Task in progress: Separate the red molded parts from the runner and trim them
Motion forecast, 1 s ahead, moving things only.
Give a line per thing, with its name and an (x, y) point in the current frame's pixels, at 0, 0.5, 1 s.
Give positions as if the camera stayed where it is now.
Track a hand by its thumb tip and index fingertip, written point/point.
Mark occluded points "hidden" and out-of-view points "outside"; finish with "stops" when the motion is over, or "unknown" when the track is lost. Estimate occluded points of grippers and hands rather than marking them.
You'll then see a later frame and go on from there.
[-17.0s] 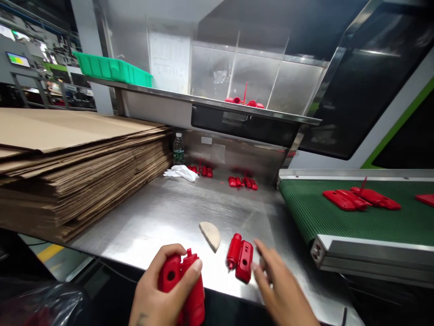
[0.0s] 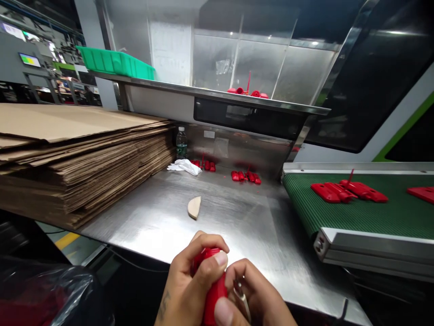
red molded plastic parts: (212, 285) (192, 269) hidden
left hand: (223, 252)/(226, 258) (196, 226)/(199, 225) unknown

